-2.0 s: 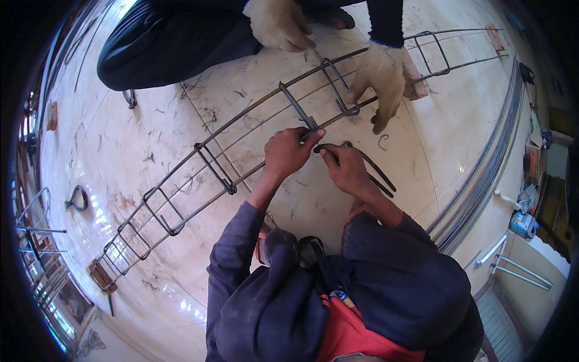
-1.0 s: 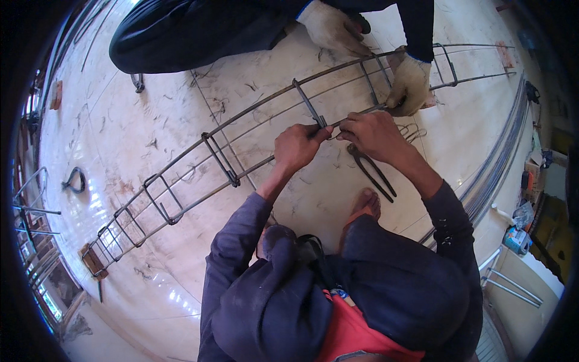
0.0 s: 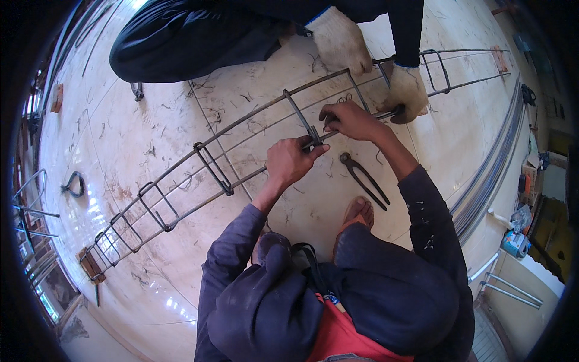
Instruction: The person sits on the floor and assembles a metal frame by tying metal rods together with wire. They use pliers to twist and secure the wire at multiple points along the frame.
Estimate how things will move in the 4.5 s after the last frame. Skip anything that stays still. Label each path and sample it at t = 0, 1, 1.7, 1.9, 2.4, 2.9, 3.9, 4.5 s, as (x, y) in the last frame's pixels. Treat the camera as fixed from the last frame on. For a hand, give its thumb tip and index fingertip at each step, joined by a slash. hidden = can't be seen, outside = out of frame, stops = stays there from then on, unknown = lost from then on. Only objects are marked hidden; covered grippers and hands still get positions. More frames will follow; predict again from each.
thin looped tie wire: (324, 131) hidden (321, 150) (322, 149) (323, 154) (350, 187) (324, 174) (354, 160)
left hand: (325, 146)/(312, 146) (319, 152)/(303, 154) (317, 150)/(303, 146) (318, 148)/(304, 142) (316, 149)/(306, 142) (325, 159)/(308, 139) (313, 151)/(310, 147) (323, 145)/(320, 142)
right hand: (329, 126)/(324, 118) (321, 144)/(318, 122) (324, 158)/(325, 153) (328, 160)/(327, 151) (324, 169)/(325, 155) (315, 196)/(309, 165) (326, 144)/(327, 140) (318, 159)/(322, 156)

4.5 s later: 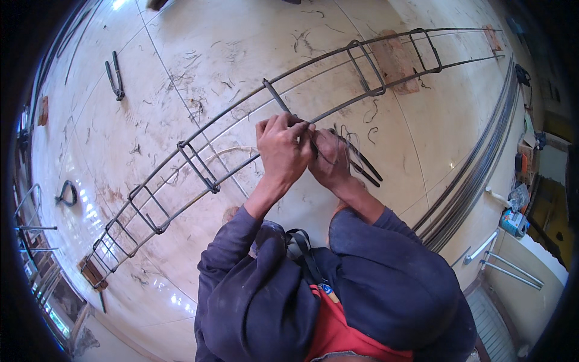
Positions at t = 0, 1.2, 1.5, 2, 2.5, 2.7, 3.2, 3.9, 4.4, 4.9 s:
black steel pincer pliers: (359, 160) (359, 160) (359, 160) (335, 165) (326, 162) (310, 173) (295, 173) (272, 179) (278, 178) (284, 168)
thin looped tie wire: (345, 142) (332, 149) (339, 150) (329, 136) (323, 183) (319, 189) (320, 153) (322, 150) (318, 152) (317, 171)
left hand: (311, 128)/(307, 125) (310, 148)/(329, 137) (320, 145)/(336, 133) (338, 139)/(348, 140) (330, 152)/(331, 158) (319, 151)/(330, 157) (320, 156)/(323, 162) (327, 167)/(324, 160) (326, 170)/(321, 160) (327, 173)/(317, 166)
right hand: (306, 143)/(311, 140) (323, 163)/(309, 179) (371, 143)/(379, 135) (369, 171)/(375, 160) (372, 170)/(377, 167) (377, 173)/(378, 173) (384, 167)/(392, 161) (378, 164)/(392, 156) (367, 176)/(360, 160) (348, 181)/(345, 166)

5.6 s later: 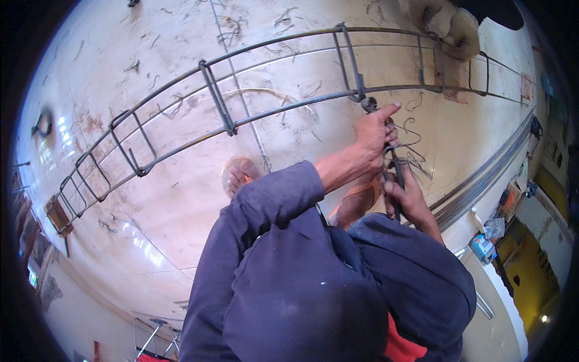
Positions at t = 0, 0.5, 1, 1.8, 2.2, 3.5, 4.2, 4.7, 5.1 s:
black steel pincer pliers: (393, 154) (391, 146) (387, 150) (385, 146) (396, 154) (406, 143) (412, 141) (411, 139) (409, 135)
thin looped tie wire: (409, 152) (438, 136) (431, 136) (412, 149) (420, 144) (405, 164) (435, 137) (440, 126) (408, 162)
left hand: (396, 102)/(388, 117) (398, 105)/(394, 123) (399, 110)/(391, 124) (398, 104)/(397, 118) (402, 110)/(405, 112) (391, 86)/(387, 106) (402, 91)/(404, 105) (394, 89)/(392, 100) (403, 94)/(404, 111)
right hand: (384, 181)/(380, 172) (395, 167)/(393, 159) (393, 164)/(378, 164) (402, 162)/(379, 173) (398, 182)/(411, 169) (418, 186)/(429, 157) (445, 151)/(427, 183) (425, 172)/(448, 154) (440, 143)/(438, 187)

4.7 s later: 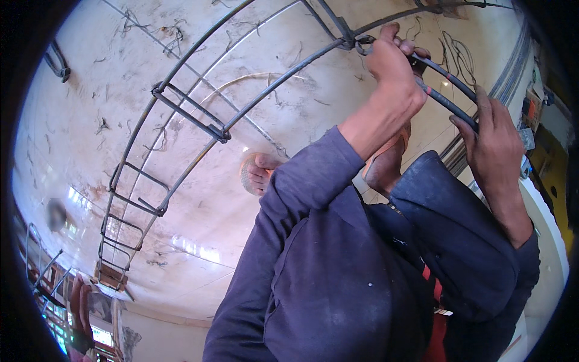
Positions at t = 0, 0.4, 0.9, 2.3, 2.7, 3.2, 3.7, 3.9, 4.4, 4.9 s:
black steel pincer pliers: (429, 80) (425, 77) (431, 88) (424, 106) (437, 107) (410, 99) (381, 50) (390, 76) (375, 64) (422, 23)
thin looped tie wire: (456, 57) (432, 109) (428, 120) (396, 137) (353, 150) hidden hidden hidden hidden hidden
left hand: (389, 24)/(391, 38) (403, 29)/(410, 48) (378, 25)/(387, 46) (432, 81)/(409, 93) (405, 108)/(382, 105) (320, 93)/(333, 93) (267, 124)/(265, 80) (266, 123)/(263, 82) (266, 118)/(262, 81) (321, 99)/(328, 82)
right hand: (454, 117)/(476, 92) (463, 79)/(471, 129) (456, 126)/(467, 87) (461, 162)/(433, 138) (470, 148)/(451, 116) (443, 116)/(434, 97) (404, 50)/(395, 43) (402, 52)/(396, 47) (391, 62)/(389, 52) (429, 50)/(419, 36)

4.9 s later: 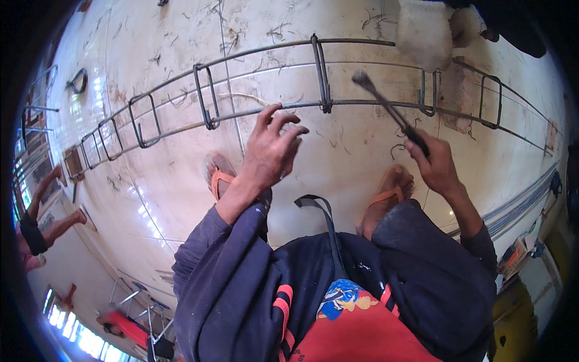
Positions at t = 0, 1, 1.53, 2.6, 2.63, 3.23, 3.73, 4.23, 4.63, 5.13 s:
black steel pincer pliers: (391, 110) (410, 153) (410, 153) (410, 153) (410, 153) (393, 158) (397, 167) stops
thin looped tie wire: hidden (289, 168) (289, 168) (289, 168) (289, 168) (283, 174) (287, 183) (282, 185) (370, 188) (413, 158)
left hand: (293, 141)/(303, 130) (329, 120)/(316, 104) (329, 119)/(314, 105) (323, 108)/(303, 108) (323, 109)/(304, 107) (282, 174)/(285, 157) (285, 201)/(285, 182) (278, 178)/(271, 168) (359, 187)/(353, 161) (412, 169)/(404, 164)
right hand: (406, 146)/(407, 133) (336, 120)/(350, 97) (332, 108)/(352, 104) (329, 110)/(347, 101) (329, 110)/(347, 101) (400, 169)/(408, 161) (362, 177)/(356, 164) (334, 194)/(325, 174) (385, 144)/(385, 128) (411, 145)/(417, 126)

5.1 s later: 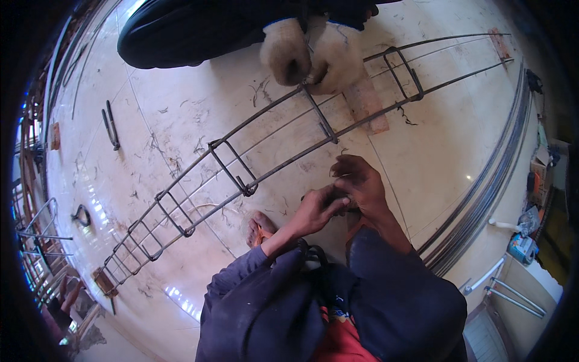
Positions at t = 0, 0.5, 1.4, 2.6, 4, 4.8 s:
thin looped tie wire: (342, 192) hidden hidden hidden (333, 155) (328, 150)
left hand: (348, 200)/(345, 197) (317, 153)/(334, 159) (318, 134)/(330, 131) (326, 127)/(322, 121) (320, 146)/(301, 140) (324, 132)/(311, 145)
right hand: (336, 181)/(336, 160) (330, 206)/(329, 187) (340, 194)/(335, 179) (330, 187)/(322, 174) (336, 169)/(331, 167) (328, 164)/(325, 157)

